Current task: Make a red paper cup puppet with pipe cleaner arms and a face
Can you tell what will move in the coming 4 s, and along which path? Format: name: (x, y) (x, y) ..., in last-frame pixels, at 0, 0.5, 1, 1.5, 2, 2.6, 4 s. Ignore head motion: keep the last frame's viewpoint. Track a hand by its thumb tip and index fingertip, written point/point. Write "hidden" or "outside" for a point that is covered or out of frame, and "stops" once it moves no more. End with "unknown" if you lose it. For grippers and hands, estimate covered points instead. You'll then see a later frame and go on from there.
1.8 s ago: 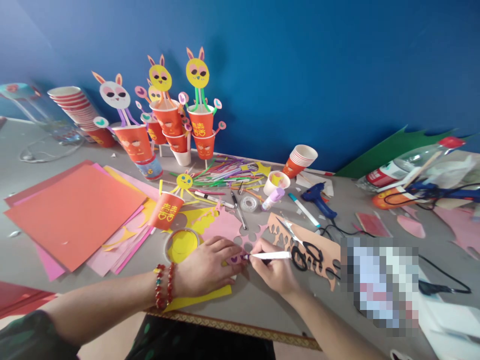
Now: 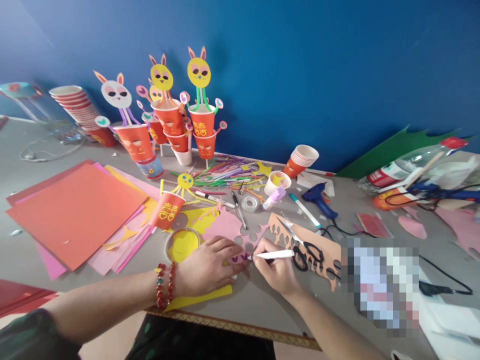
white marker with purple tip: (274, 255) (275, 254) (274, 255) (273, 255) (276, 253) (275, 254) (271, 283)
right hand: (257, 252)/(261, 262) (258, 252)/(261, 262) (257, 253)/(260, 263) (258, 252)/(261, 262) (258, 250)/(261, 261) (257, 251)/(260, 261) (246, 278)/(250, 280)

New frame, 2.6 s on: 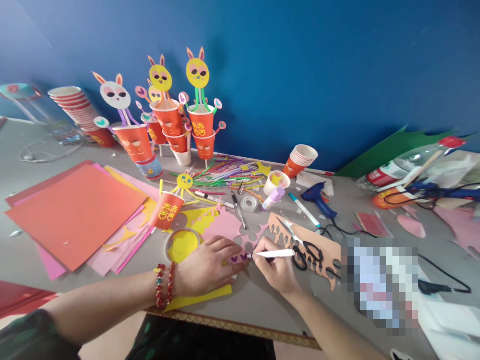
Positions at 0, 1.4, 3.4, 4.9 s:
white marker with purple tip: (275, 254) (272, 285) (318, 293) (321, 205)
left hand: (235, 280)/(247, 265) (242, 280)/(243, 269) (257, 277)/(279, 228) (222, 245)/(223, 247)
right hand: (256, 251)/(260, 261) (246, 278)/(249, 279) (282, 256)/(260, 280) (262, 259)/(246, 242)

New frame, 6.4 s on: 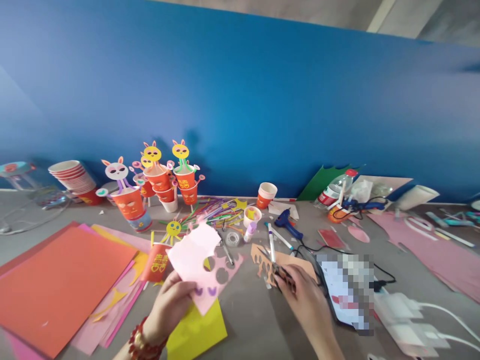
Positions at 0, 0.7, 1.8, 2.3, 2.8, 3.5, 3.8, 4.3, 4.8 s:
pink paper with purple drawings: (204, 265) (205, 259) (208, 254) (208, 257) stops
black-handled scissors: (279, 272) (285, 272) (242, 302) (240, 298) (240, 298) (242, 300) (243, 301) (244, 300) (247, 304)
left hand: (195, 283)/(198, 276) (205, 272)/(203, 273) (211, 266)/(212, 264) (212, 268)/(213, 270) (211, 269)/(212, 265) (210, 269)/(213, 262) (210, 270)/(212, 265) (211, 271)/(212, 270) unknown
right hand: (279, 276)/(279, 268) (292, 278)/(292, 274) (242, 311)/(236, 315) (240, 307)/(236, 313) (241, 307)/(238, 315) (241, 311)/(245, 317) (242, 310)/(246, 318) (242, 312)/(252, 319) (248, 317)/(253, 322)

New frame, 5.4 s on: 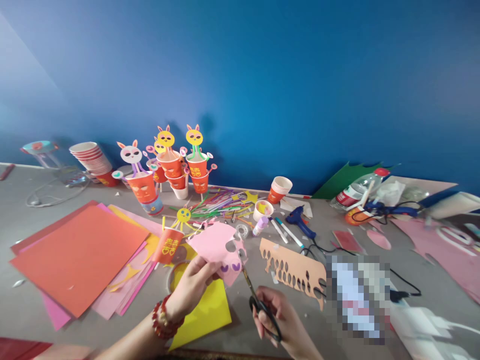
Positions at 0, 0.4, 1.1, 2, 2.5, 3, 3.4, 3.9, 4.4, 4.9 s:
pink paper with purple drawings: (219, 250) (220, 250) (220, 249) (221, 249) (222, 250) (223, 252) (224, 251) (226, 253) stops
left hand: (219, 260)/(221, 260) (220, 261)/(222, 261) (219, 261)/(221, 264) (221, 261)/(222, 262) (220, 259)/(225, 259) (223, 262)/(230, 262) (223, 262)/(231, 258) (226, 265)/(232, 266) (226, 262)/(235, 261) (226, 263)/(235, 261)
right hand: (258, 314)/(258, 314) (259, 314)/(260, 314) (254, 310)/(261, 315) (252, 312)/(265, 314) (255, 318)/(269, 316) (258, 318)/(268, 315) (255, 319)/(270, 315) stops

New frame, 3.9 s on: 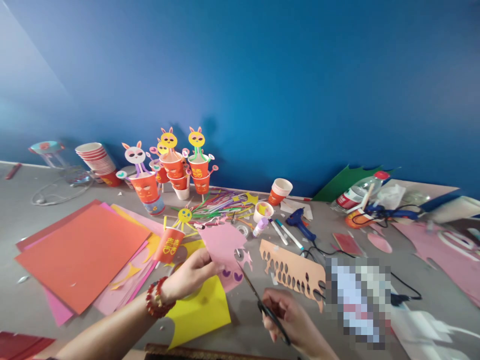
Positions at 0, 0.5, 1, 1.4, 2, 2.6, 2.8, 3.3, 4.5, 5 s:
pink paper with purple drawings: (227, 252) (229, 253) (229, 253) (231, 253) (234, 253) (235, 253) (235, 253) (235, 255) (235, 260) (239, 256)
left hand: (226, 264)/(232, 265) (226, 261)/(235, 261) (226, 261)/(235, 260) (228, 260)/(237, 257) (229, 259)/(237, 257) (233, 258)/(236, 261) (232, 258)/(235, 260) (233, 256)/(232, 261) (239, 253)/(227, 259) (233, 257)/(236, 265)

